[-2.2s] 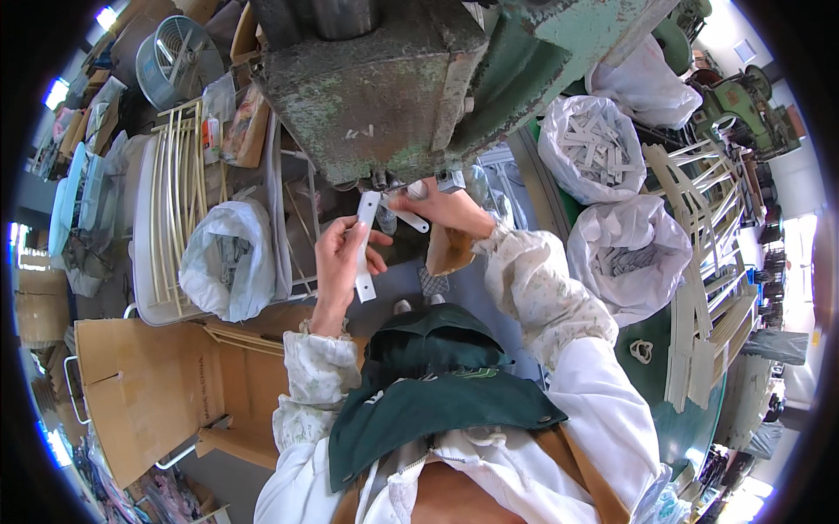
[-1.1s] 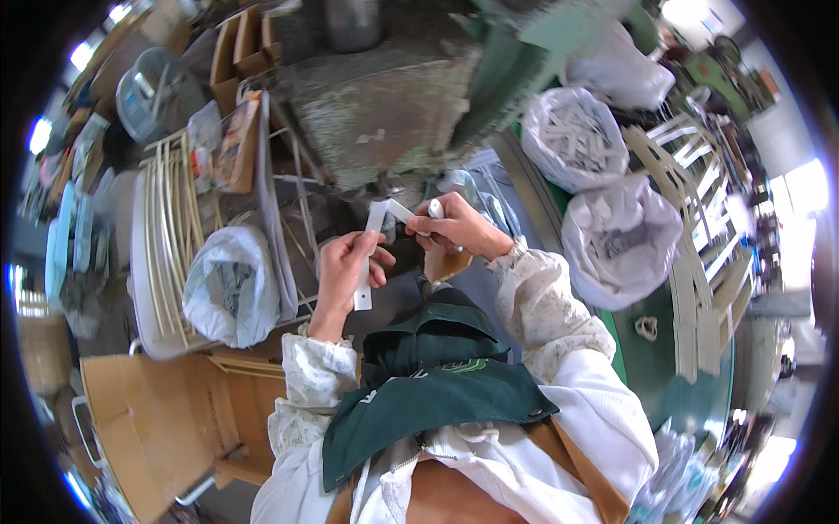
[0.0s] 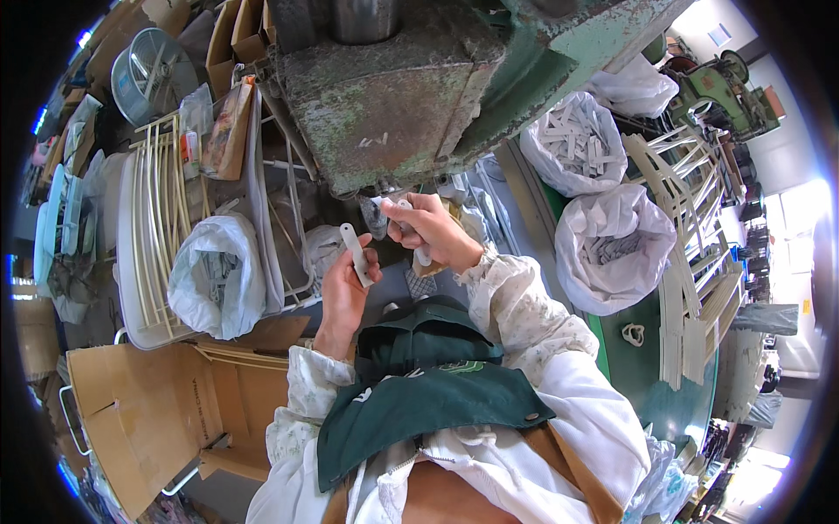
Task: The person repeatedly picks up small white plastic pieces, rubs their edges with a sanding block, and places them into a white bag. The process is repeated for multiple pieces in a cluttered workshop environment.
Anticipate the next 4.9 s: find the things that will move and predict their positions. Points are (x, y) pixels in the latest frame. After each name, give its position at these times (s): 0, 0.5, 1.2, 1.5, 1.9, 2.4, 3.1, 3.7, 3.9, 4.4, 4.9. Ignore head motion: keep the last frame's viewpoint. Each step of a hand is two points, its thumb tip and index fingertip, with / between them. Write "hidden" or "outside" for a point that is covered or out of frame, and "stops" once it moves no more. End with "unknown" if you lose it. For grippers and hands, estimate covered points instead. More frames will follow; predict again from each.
wide white strip with holes: (355, 253) (353, 246) (353, 250) (343, 261) (347, 252) (351, 234) (365, 221) hidden hidden hidden hidden
narrow white strip: hidden hidden hidden hidden hidden hidden hidden hidden (440, 211) (400, 217) (395, 217)
left hand: (353, 248)/(369, 239) (360, 248)/(359, 239) (356, 260)/(353, 247) (345, 260)/(350, 258) (346, 253)/(352, 246) (349, 237)/(358, 237) (362, 226)/(372, 236) (359, 241)/(378, 238) (372, 246)/(387, 241) (291, 259)/(292, 252) (230, 299)/(221, 288)
right hand: (387, 202)/(393, 216) (383, 203)/(394, 217) (385, 184)/(390, 178) (388, 186)/(389, 174) (399, 186)/(399, 171) (381, 195)/(389, 194) (401, 227)/(405, 238) (556, 162)/(555, 151) (444, 197)/(436, 187) (421, 204)/(411, 219) (417, 190)/(417, 178)

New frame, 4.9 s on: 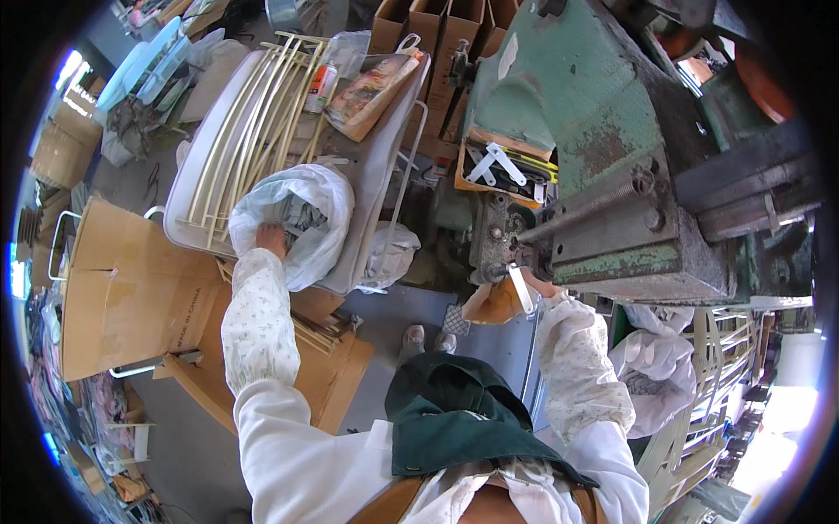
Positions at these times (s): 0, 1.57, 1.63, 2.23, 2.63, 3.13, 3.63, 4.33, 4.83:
bunch of wide white strips: hidden (271, 224) (291, 217) (456, 299) (457, 312) (465, 410) (470, 329) (475, 313) (477, 277)
left hand: (282, 246)/(279, 230) (293, 231)/(291, 210) (304, 233)/(304, 215) (447, 276)/(447, 275) (452, 288)/(451, 290) (483, 379)/(480, 394) (477, 309)/(473, 313) (484, 312)/(486, 317) (492, 282)/(491, 289)
right hand: (516, 256)/(521, 244) (520, 249)/(509, 237) (528, 256)/(516, 243) (515, 271)/(506, 261) (516, 274)/(512, 264) (513, 263)/(511, 259) (503, 343)/(509, 314) (493, 335)/(492, 335) (515, 301)/(510, 309)

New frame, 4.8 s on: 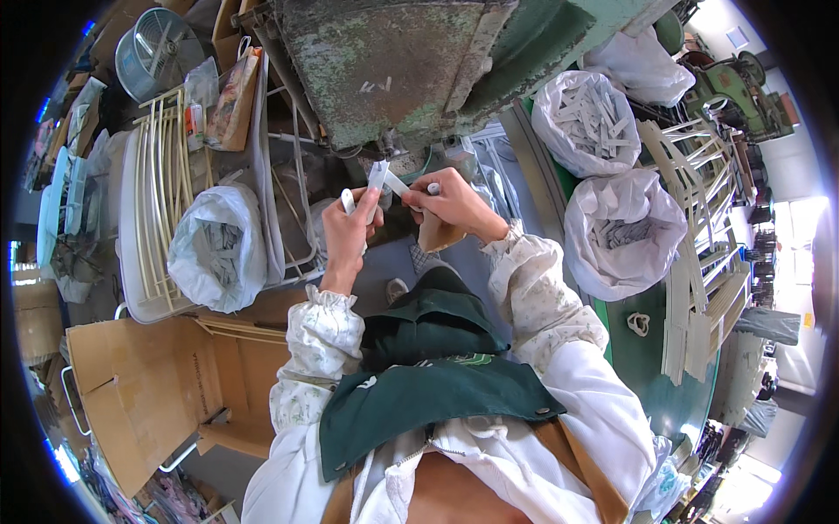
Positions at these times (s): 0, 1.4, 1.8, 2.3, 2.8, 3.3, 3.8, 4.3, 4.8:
bunch of wide white strips: (361, 199) (381, 294) (365, 244) (349, 233) (343, 232) (342, 244) (337, 239) (343, 235) (355, 226)
left hand: (375, 196)/(383, 203) (384, 282)/(402, 281) (361, 229)/(377, 225) (354, 227)/(361, 233) (349, 220)/(351, 220) (343, 229)/(342, 229) (336, 225)/(341, 221) (356, 203)/(355, 189) (368, 200)/(374, 198)
right hand: (408, 201)/(412, 212) (418, 184)/(407, 180) (404, 189)/(394, 194) (393, 161)/(396, 157) (395, 156)/(399, 155) (410, 147)/(412, 153) (396, 176)/(409, 190) (401, 168)/(403, 165) (397, 196)/(407, 206)

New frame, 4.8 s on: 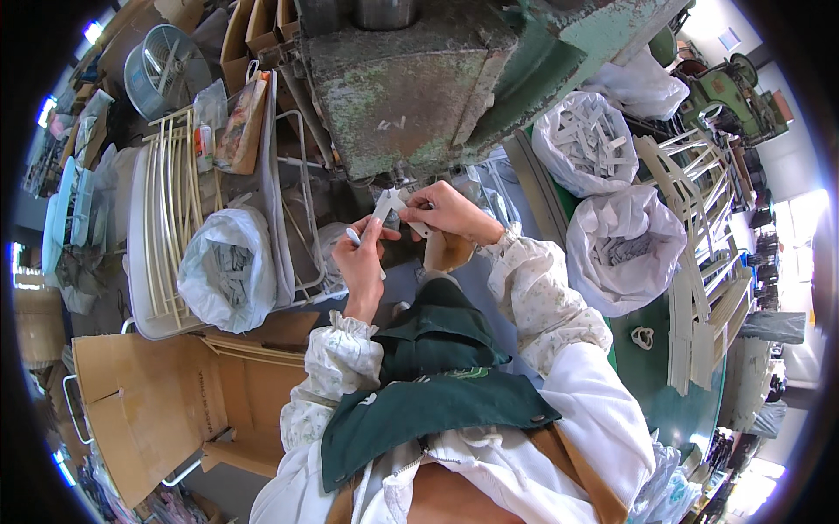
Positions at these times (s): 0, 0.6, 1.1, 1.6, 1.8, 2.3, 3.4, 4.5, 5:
bunch of wide white strips: (363, 246) (355, 254) (387, 290) (398, 255) (394, 258) (375, 290) (404, 297) (392, 254) (376, 283)
narrow white strip: (409, 215) (405, 214) (419, 197) hidden hidden hidden hidden hidden hidden
left hand: (376, 221)/(381, 219) (370, 222)/(375, 229) (383, 255)/(405, 254) (377, 226)/(407, 223) (371, 228)/(405, 227) (351, 261)/(379, 252) (409, 266)/(423, 284) (405, 219)/(406, 227) (373, 255)/(383, 264)
right hand: (404, 217)/(413, 226) (413, 225)/(416, 234) (526, 143)/(514, 153) (458, 176)/(458, 178) (444, 160)/(444, 158) (405, 171)/(404, 167) (584, 137)/(585, 134) (402, 169)/(402, 165) (402, 194)/(401, 198)

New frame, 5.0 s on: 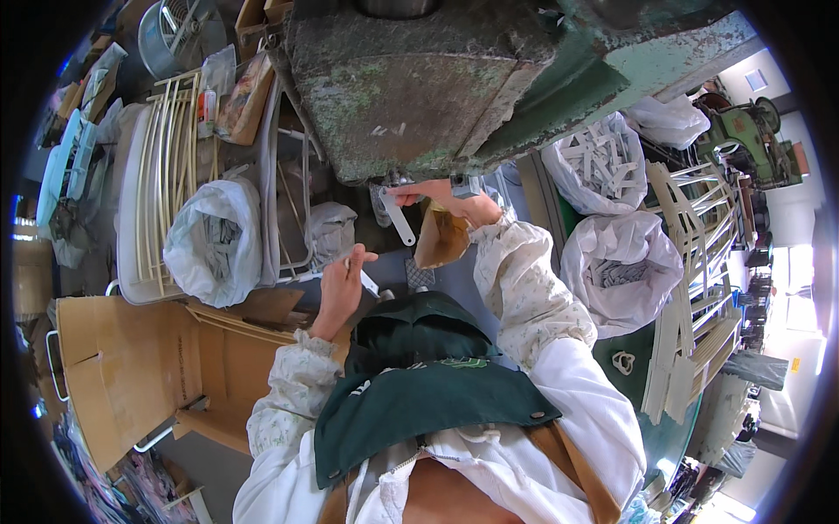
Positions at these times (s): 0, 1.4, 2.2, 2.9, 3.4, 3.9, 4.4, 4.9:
white plastic bag full of white strips: (595, 164) (595, 164) (595, 164) (595, 164) (595, 164) (601, 151) (596, 161) (616, 154)
bunch of wide white strips: (362, 276) (356, 208) (367, 207) hidden hidden hidden hidden hidden
left hand: (362, 248)/(371, 256) (357, 210)/(354, 196) (366, 212)/(373, 219) (321, 249)/(336, 244) (545, 179)/(536, 168) (573, 113)/(566, 107) (585, 130)/(565, 130) (585, 124)/(579, 117)
right hand: (400, 189)/(398, 193) (398, 192)/(402, 192) (402, 226)/(404, 237) (581, 162)/(573, 169) (636, 199)/(641, 207) (642, 180)/(644, 177) (635, 180)/(642, 188) (651, 168)/(646, 161)

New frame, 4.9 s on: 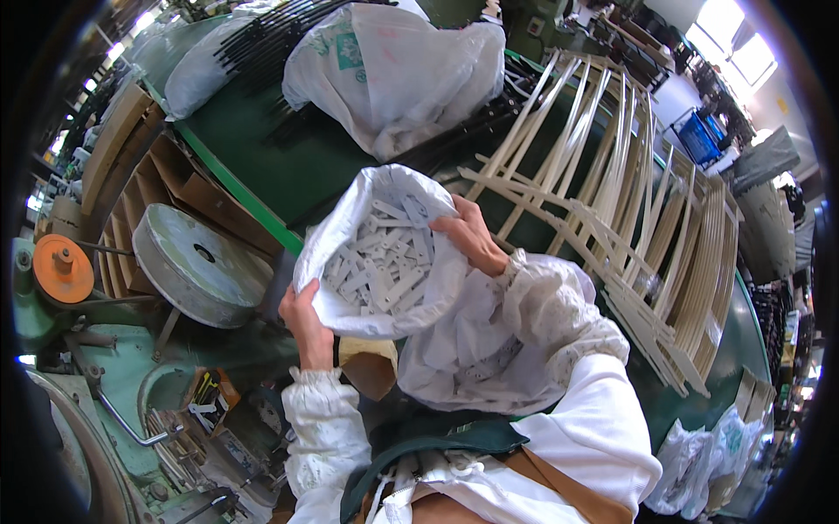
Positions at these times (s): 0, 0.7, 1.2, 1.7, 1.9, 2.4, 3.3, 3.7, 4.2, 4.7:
white plastic bag full of white strips: (381, 255) (433, 443) outside (683, 478) (665, 463) (668, 456) (668, 456) (668, 456) (668, 456) hidden
pinkish-white sack of white strips: (485, 347) (485, 347) (485, 347) (485, 347) (485, 347) (498, 338) (508, 319) (512, 331) (514, 319) (518, 314)
left hand: (314, 281)/(311, 268) (262, 508)/(252, 471) outside/(527, 509) (713, 445)/(714, 437) (664, 438)/(677, 423) (432, 381)/(389, 381) (480, 291)/(463, 278) (468, 368)/(502, 329) (469, 366)/(478, 352) (473, 291)/(457, 291)
right hand: (434, 224)/(431, 208) (468, 446)/(462, 419) outside/(617, 516) (676, 501)/(682, 496) (659, 486)/(663, 489) (595, 425)/(620, 404) (539, 264)/(537, 254) (530, 382)/(505, 373) (551, 386)/(546, 379) (531, 270)/(527, 252)

